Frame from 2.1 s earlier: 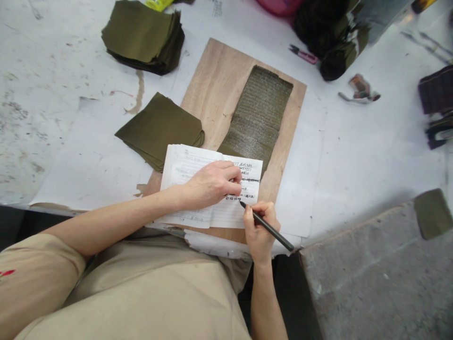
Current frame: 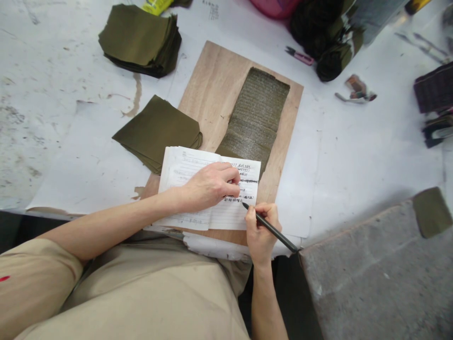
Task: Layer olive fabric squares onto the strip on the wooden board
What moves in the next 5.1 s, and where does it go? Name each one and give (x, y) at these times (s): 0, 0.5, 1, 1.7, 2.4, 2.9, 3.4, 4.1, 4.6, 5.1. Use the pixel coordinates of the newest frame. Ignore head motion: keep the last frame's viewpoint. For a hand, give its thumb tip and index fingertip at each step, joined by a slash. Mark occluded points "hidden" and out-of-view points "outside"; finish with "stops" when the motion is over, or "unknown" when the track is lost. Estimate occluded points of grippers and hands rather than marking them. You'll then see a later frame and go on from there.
right hand: (251, 209)/(255, 215) (252, 208)/(255, 216) (253, 209)/(256, 215) (255, 207)/(257, 213) (256, 208)/(258, 214) (255, 208)/(258, 214) (256, 208)/(259, 215) (254, 208)/(258, 216) (262, 207)/(263, 214) (259, 207)/(261, 214)

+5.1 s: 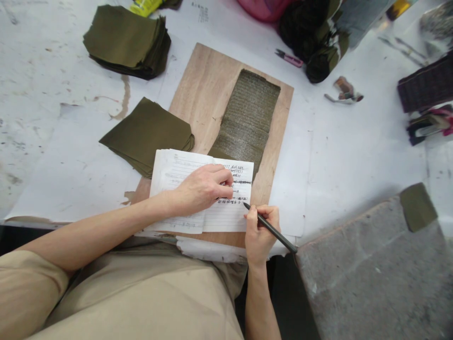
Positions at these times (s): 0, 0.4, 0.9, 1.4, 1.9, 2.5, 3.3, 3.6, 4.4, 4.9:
black pen: (270, 228) (270, 226) (270, 227) (270, 228) (269, 228) (268, 227) (275, 231) (274, 229) (271, 232) (237, 235)
left hand: (225, 189)/(228, 198) (225, 189)/(228, 198) (225, 188)/(228, 198) (226, 189)/(228, 198) (225, 189)/(228, 198) (225, 188)/(228, 198) (224, 187)/(228, 198) (225, 186)/(232, 195) (218, 172)/(231, 180) (217, 174)/(231, 182)
right hand: (253, 208)/(255, 215) (253, 208)/(255, 216) (253, 208)/(255, 215) (254, 208)/(256, 216) (252, 209)/(255, 217) (251, 208)/(254, 216) (257, 208)/(259, 217) (258, 208)/(259, 215) (255, 210)/(258, 212) (222, 220)/(226, 221)

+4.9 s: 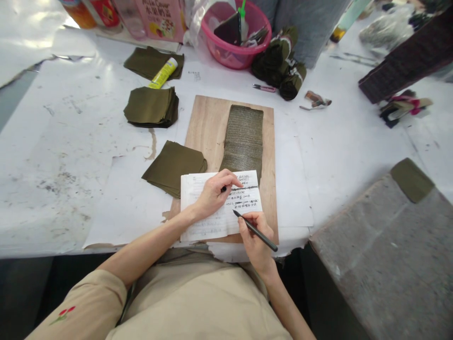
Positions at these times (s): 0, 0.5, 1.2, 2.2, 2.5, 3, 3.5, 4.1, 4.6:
black pen: (256, 230) (264, 228) (267, 223) (266, 223) (266, 222) (267, 223) (279, 223) (276, 221) (284, 224)
right hand: (241, 220)/(244, 221) (249, 217)/(252, 221) (253, 213)/(256, 218) (251, 213)/(254, 217) (251, 213)/(253, 216) (254, 212)/(257, 218) (265, 211)/(267, 215) (263, 210)/(265, 215) (272, 210)/(272, 215)

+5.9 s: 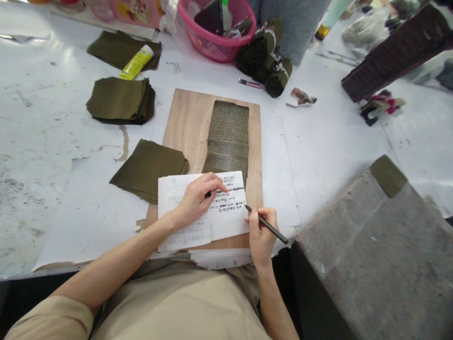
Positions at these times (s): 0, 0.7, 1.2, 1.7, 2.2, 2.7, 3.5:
black pen: (266, 224) (266, 226) (270, 223) (248, 205) (235, 206) (230, 204) (243, 209)
black pen cap: (208, 195) (208, 194) (209, 196) (210, 197) (213, 201) (214, 202) (227, 189)
left hand: (214, 189)/(227, 194) (215, 188)/(227, 193) (216, 188)/(229, 190) (214, 194)/(227, 177) (217, 196)/(229, 180) (212, 197)/(228, 174) (191, 183)/(192, 166)
right hand: (255, 211)/(256, 216) (254, 212)/(256, 219) (259, 211)/(259, 214) (239, 200)/(239, 201) (219, 204)/(220, 204) (229, 203)/(229, 207) (248, 223)/(246, 211)

